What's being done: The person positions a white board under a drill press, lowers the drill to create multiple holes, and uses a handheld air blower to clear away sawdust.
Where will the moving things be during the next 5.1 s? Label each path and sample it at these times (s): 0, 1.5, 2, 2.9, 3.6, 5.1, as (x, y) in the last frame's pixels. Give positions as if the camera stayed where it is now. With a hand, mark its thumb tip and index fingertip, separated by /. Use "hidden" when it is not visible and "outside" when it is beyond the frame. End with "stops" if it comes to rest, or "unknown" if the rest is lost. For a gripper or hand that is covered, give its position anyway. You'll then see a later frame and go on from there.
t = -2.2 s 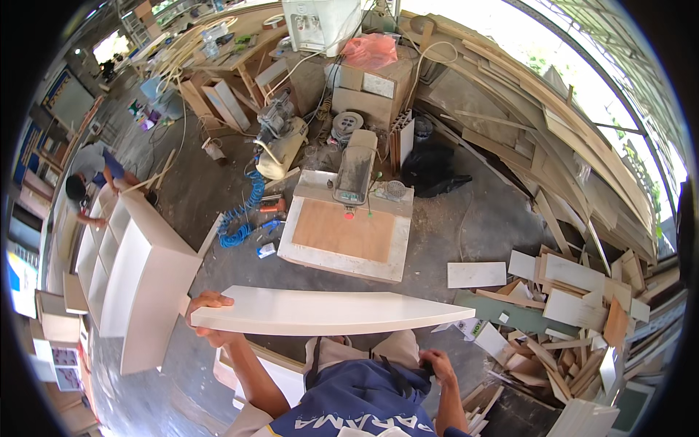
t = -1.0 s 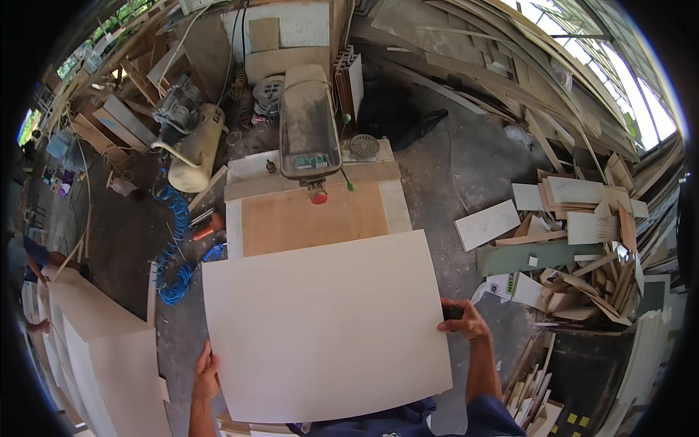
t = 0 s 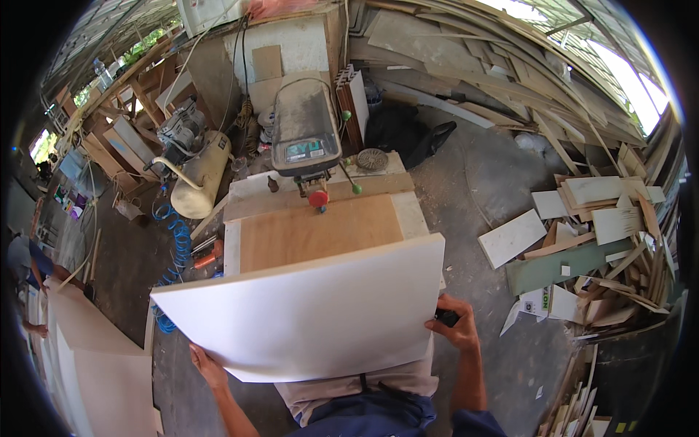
white board: (317, 311) (325, 306) (308, 294) (297, 295) stops
small black tape measure: (446, 317) (428, 284) (390, 271) hidden hidden hidden
red stop-button switch cover: (318, 199) (318, 199) (318, 199) (318, 199) (318, 199) (309, 176)
left hand: (191, 344)/(199, 333) (223, 309)/(231, 314) (221, 295)/(222, 299) (215, 306)/(209, 308) (320, 217)/(315, 209) (316, 190)/(299, 184)
right hand: (425, 326)/(427, 306) (415, 290)/(417, 281) (383, 278)/(390, 270) (423, 335)/(437, 334) (381, 207)/(381, 188) (330, 178)/(337, 162)

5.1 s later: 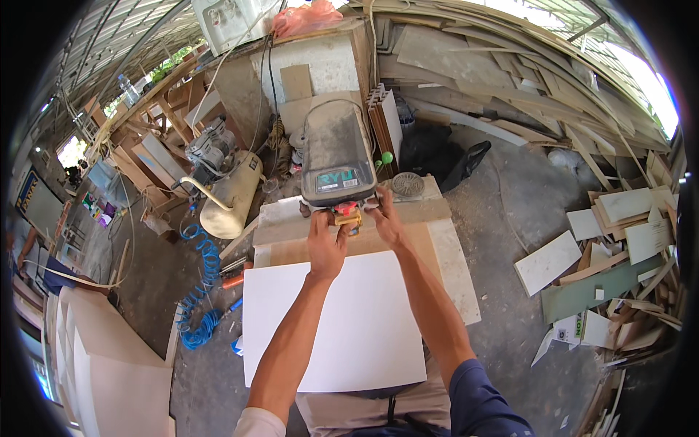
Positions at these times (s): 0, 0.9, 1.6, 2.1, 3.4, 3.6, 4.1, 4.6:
white board: (333, 322) (333, 322) (335, 319) (329, 313) (318, 298) (315, 301) (320, 299) (321, 301)
drill press feed handle with green knobs: (381, 175) (381, 175) (383, 191) stops
red stop-button switch cover: (346, 209) (353, 225) (351, 231) stops
left hand: (353, 220)/(336, 214) (337, 296)/(328, 289) (337, 373)/(342, 372) (301, 361)/(318, 346) (305, 335)/(308, 347) (310, 336)/(296, 348) (411, 313)/(381, 279) (407, 316)/(377, 279)
right hand: (368, 206)/(375, 189) (363, 223)/(370, 211) (384, 212)/(375, 205) (387, 208)/(379, 199) (395, 223)/(380, 208) (393, 225)/(377, 211) (400, 223)/(386, 208) (395, 229)/(388, 212)

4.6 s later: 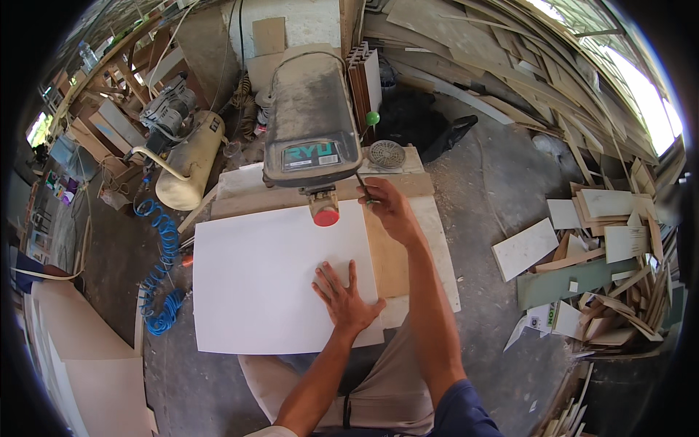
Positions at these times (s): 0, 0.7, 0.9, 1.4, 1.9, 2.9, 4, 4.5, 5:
left hand: (381, 301)/(349, 260) (381, 304)/(354, 261) (381, 304)/(353, 261) (379, 300)/(353, 261) (302, 359)/(307, 320) unknown
right hand: (372, 207)/(366, 187) (374, 208)/(367, 185) (375, 207)/(369, 185) (373, 206)/(365, 184) (373, 205)/(365, 186) (373, 137)/(356, 136) (374, 110)/(362, 123) (370, 113)/(354, 125) (374, 116)/(355, 128)

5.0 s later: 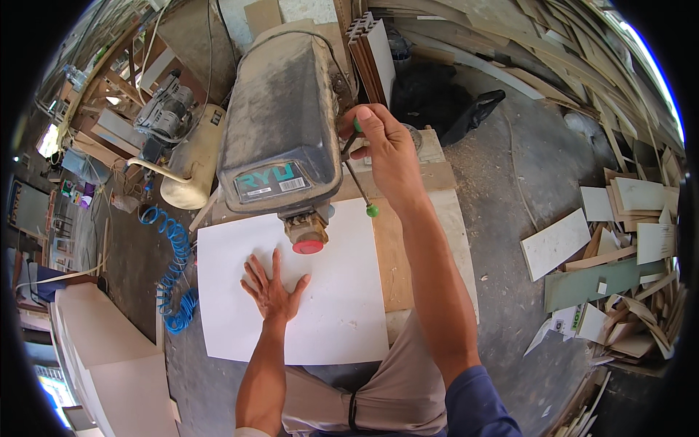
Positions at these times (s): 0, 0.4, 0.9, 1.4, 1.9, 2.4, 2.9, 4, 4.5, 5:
right hand: (363, 105)/(343, 122) (360, 109)/(343, 122) (359, 111)/(345, 122) (360, 115)/(347, 125) (359, 117)/(349, 125) (361, 120)/(345, 130) (358, 122)/(350, 129) (360, 127)/(350, 132) stops

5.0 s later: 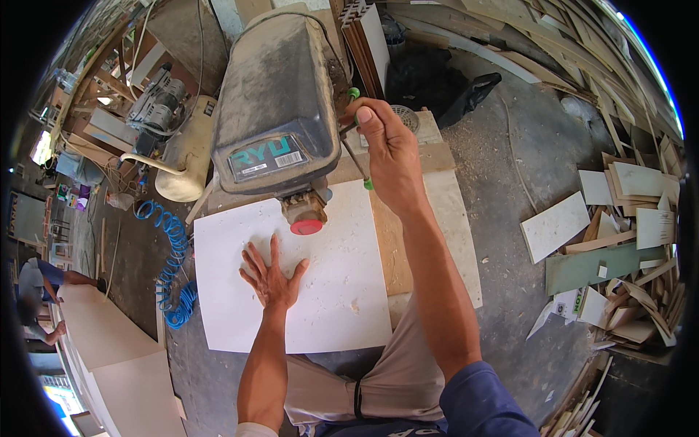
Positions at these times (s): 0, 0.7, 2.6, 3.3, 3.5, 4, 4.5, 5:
right hand: (359, 108)/(348, 112) (361, 111)/(349, 114) (356, 119)/(349, 119) (360, 120)/(350, 124) (360, 120)/(351, 124) (358, 123)/(351, 125) stops

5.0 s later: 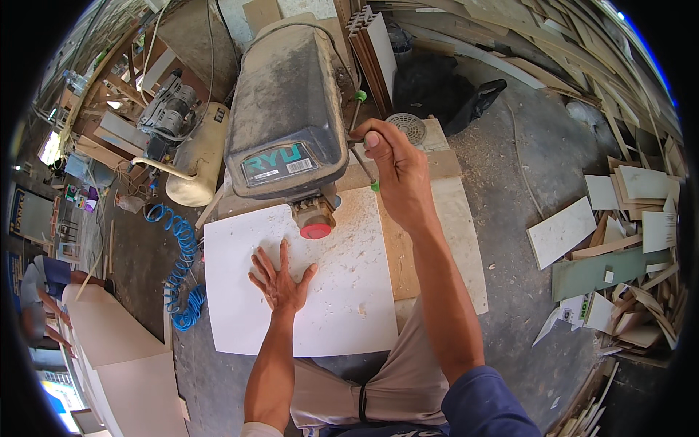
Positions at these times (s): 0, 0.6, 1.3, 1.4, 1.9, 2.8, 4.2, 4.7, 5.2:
right hand: (364, 134)/(361, 134) (364, 136)/(361, 135) (366, 138)/(361, 134) (366, 138)/(360, 134) (368, 140)/(362, 137) (369, 143)/(362, 139) (370, 147)/(363, 142) stops

